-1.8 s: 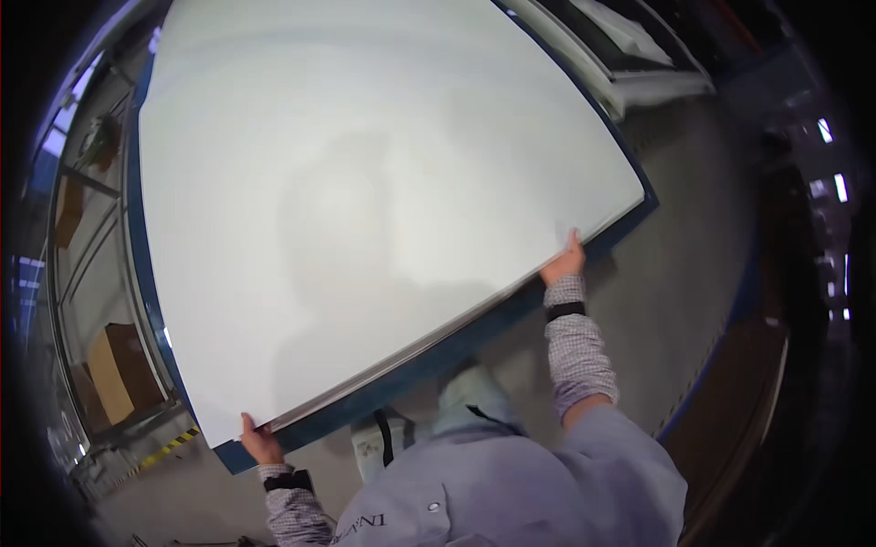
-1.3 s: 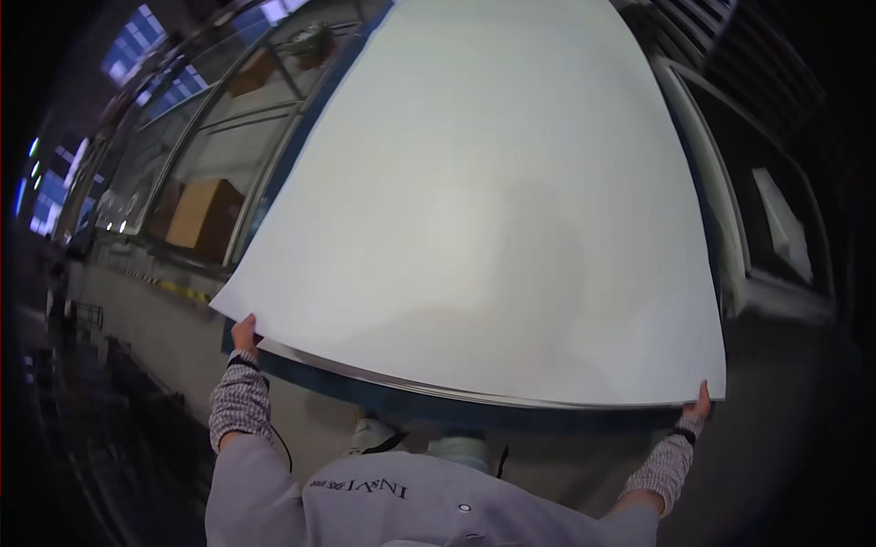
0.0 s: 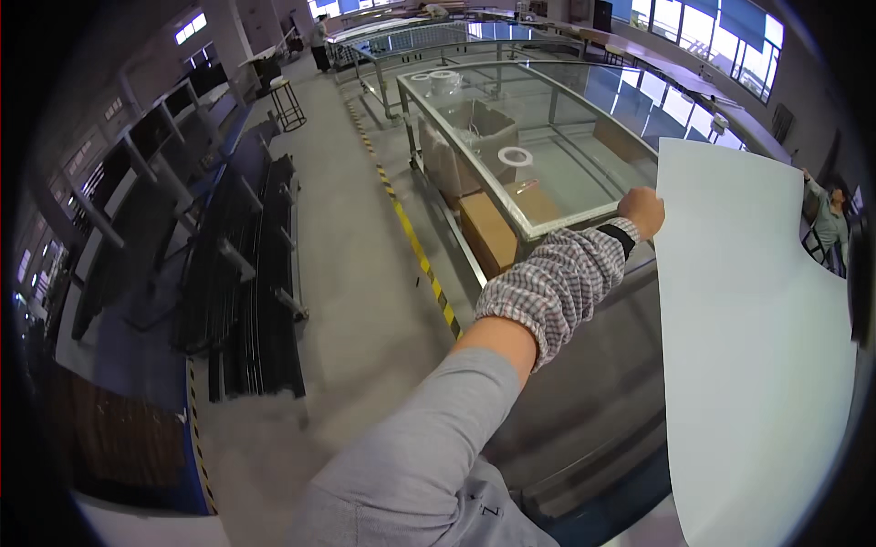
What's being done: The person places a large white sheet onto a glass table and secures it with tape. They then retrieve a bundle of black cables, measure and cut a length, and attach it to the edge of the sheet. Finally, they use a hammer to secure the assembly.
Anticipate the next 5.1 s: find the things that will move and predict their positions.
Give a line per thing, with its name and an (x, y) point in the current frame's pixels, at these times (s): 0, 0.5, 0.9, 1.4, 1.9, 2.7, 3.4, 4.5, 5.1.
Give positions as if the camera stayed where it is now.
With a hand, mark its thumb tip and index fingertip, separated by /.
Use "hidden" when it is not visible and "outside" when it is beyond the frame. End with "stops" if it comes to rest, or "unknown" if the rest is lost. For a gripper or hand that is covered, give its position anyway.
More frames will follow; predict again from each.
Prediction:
large white sheet: (753, 328) (724, 263) (698, 206) (642, 170) (600, 165) (600, 179) (600, 158) stops
plastic-wrapped stack of tape rolls: (445, 83) (445, 83) (445, 83) (445, 83) (445, 83) (444, 87) (447, 85) (481, 106) (472, 90)
left hand: (660, 205)/(650, 211) (575, 88)/(573, 96) (538, 69)/(536, 75) (498, 73)/(496, 79) (466, 81)/(466, 84) (440, 87)/(437, 91) (443, 84)/(451, 91) (469, 92)/(473, 103) (412, 6)/(410, 5)
right hand: (735, 457)/(728, 460) (771, 372)/(762, 388) (776, 350)/(767, 367) (706, 250)/(695, 267) (635, 234)/(625, 246) (596, 229)/(591, 238) (482, 105)/(480, 111) (500, 114)/(500, 118) (465, 124)/(463, 128)

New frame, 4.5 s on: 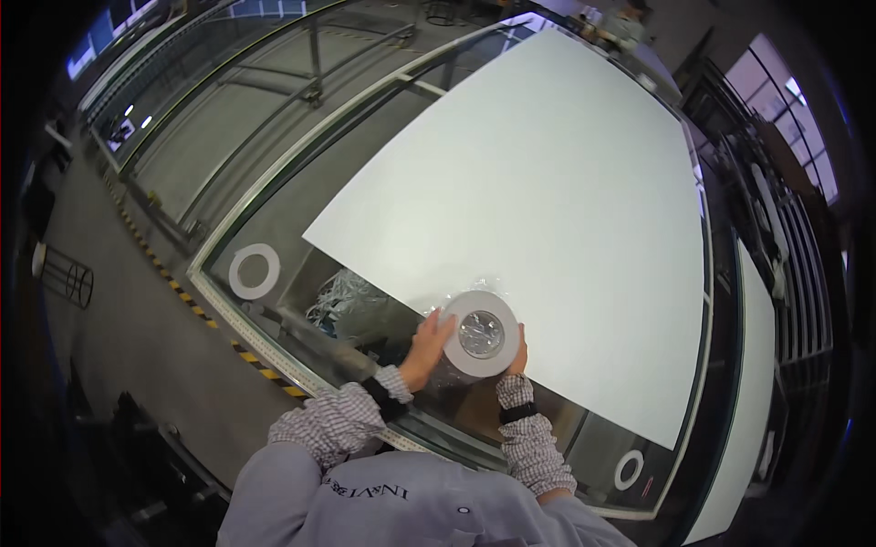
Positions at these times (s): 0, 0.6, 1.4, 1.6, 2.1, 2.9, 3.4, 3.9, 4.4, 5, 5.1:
thin white tape roll: (628, 469) (628, 469) (618, 453) (629, 466) (712, 466) (722, 435) (710, 428) (710, 394) (697, 360) stops
right hand: (514, 324)/(502, 317) (527, 445)/(519, 445) outside (647, 525)/(647, 520) (728, 467)/(723, 470) (736, 423)/(733, 432) (723, 410)/(720, 421) (723, 386)/(718, 391) (688, 382)/(690, 377) stops

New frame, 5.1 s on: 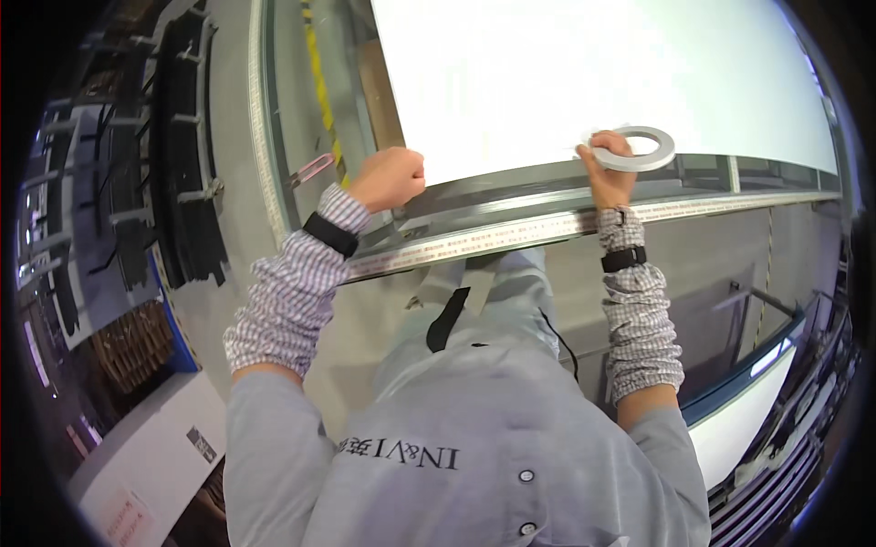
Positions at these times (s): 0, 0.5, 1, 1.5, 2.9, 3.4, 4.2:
thin white tape roll: (634, 148) (627, 152) (618, 149) (574, 157) (780, 164) (777, 166) (806, 166)
left hand: (416, 179)/(410, 179) (413, 181)/(408, 182) (413, 188)/(394, 176) (545, 199)/(525, 156) (468, 191)/(430, 176) (495, 191)/(465, 169) (750, 187)/(756, 156)
right hand: (579, 151)/(595, 144) (575, 156)/(591, 146) (571, 157)/(583, 143) (536, 185)/(543, 144) (759, 157)/(767, 157) (757, 159)/(767, 157) (808, 173)/(807, 169)

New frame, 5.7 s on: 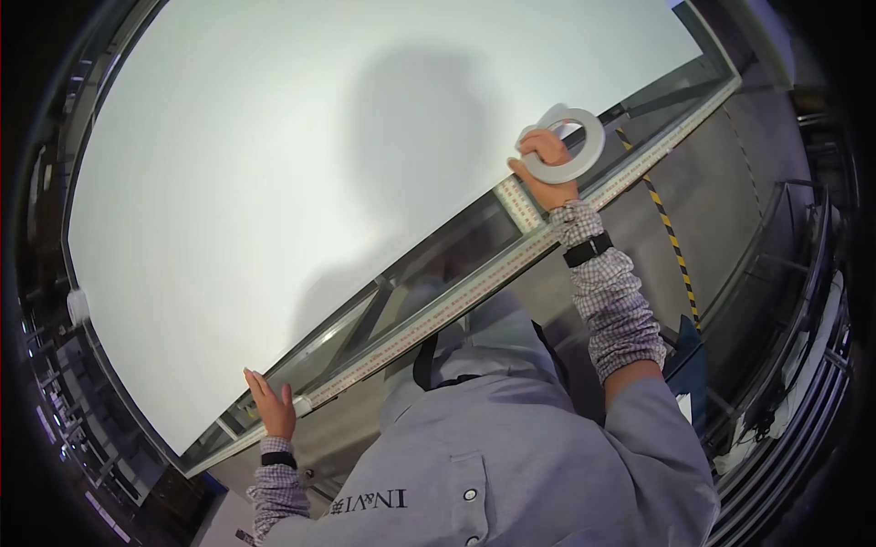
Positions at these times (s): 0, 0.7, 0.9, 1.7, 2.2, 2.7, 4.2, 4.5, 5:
thin white tape roll: (563, 145) (617, 103) (684, 56) (680, 56) (679, 57) (689, 57) (695, 36) (697, 41) (682, 32)
left hand: (287, 386)/(256, 368) (503, 213)/(483, 173) (498, 216)/(479, 175) (480, 225)/(469, 180) (499, 214)/(485, 171) (666, 102)/(658, 68) (679, 95)/(672, 59) (695, 80)/(684, 52) (696, 80)/(686, 54)
right hand: (513, 163)/(526, 151) (620, 112)/(613, 106) (675, 55)/(674, 55) (659, 66)/(668, 61) (661, 68)/(670, 61) (680, 68)/(679, 60) (690, 53)/(693, 47) stops

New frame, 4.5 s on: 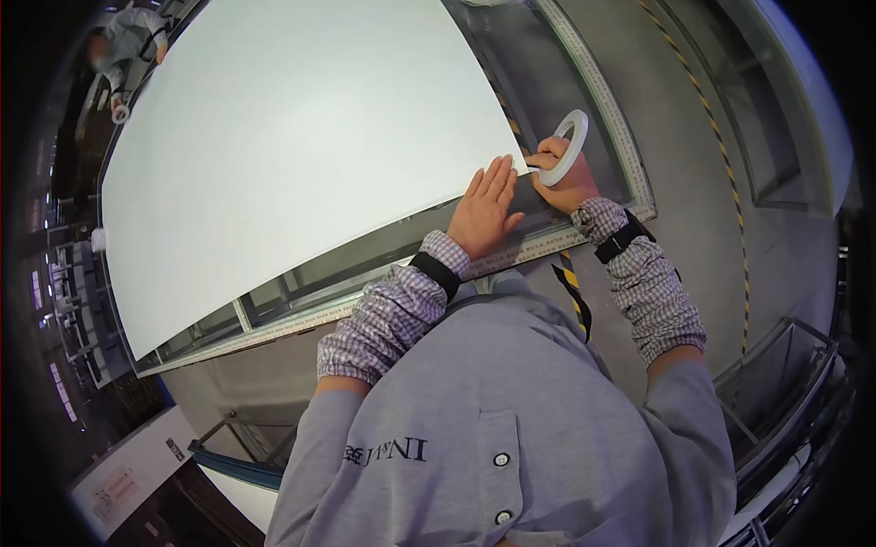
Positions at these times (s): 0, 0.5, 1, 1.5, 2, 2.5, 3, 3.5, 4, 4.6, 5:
thin white tape roll: (564, 148) (540, 134) (618, 152) (646, 200) (651, 188) (648, 185) (647, 185) (651, 187) (647, 199) (384, 328) (223, 375)
white tape backing strip: hidden hidden hidden hidden hidden hidden hidden (495, 179) (402, 217) (286, 450) (248, 524)
left hand: (521, 217)/(514, 172) (529, 214)/(525, 173) (536, 217)/(533, 171) (528, 170)/(521, 162) (508, 178)/(501, 181) (494, 182)/(489, 185) (496, 185)/(491, 189) (497, 183)/(488, 183) (374, 231)/(375, 236) (279, 504)/(283, 506) outside
right hand: (536, 176)/(534, 165) (541, 170)/(545, 162) (578, 163)/(583, 166) (612, 202)/(610, 196) (624, 210)/(629, 205) (622, 212)/(625, 205) (621, 211)/(624, 204) (624, 212)/(627, 207) (620, 225)/(625, 219) (395, 359)/(362, 342) (243, 400)/(235, 382)

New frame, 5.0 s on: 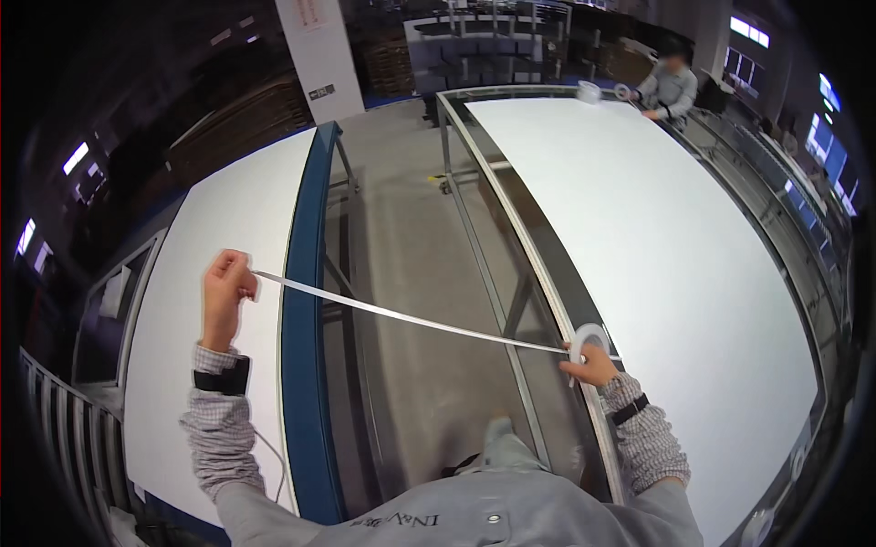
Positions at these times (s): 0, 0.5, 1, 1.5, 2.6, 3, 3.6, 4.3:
thin white tape roll: (590, 350) (466, 167) (476, 131) (468, 101) (500, 86) stops
white tape backing strip: (411, 321) (401, 212) (413, 123) (406, 107) (431, 97) (440, 93) (413, 170) (437, 383)
left hand: (243, 257)/(245, 267) (369, 241)/(362, 211) (402, 113)/(405, 118) (399, 101)/(406, 96) (435, 89)/(437, 90) (440, 89)/(441, 89) (418, 172)/(424, 169) (431, 377)/(432, 384)
right hand: (566, 367)/(569, 351) (455, 185)/(464, 188) (455, 140)/(461, 136) (457, 103)/(462, 108) (463, 82)/(459, 86) (448, 93)/(449, 97) (420, 179)/(426, 180) (399, 386)/(400, 402)

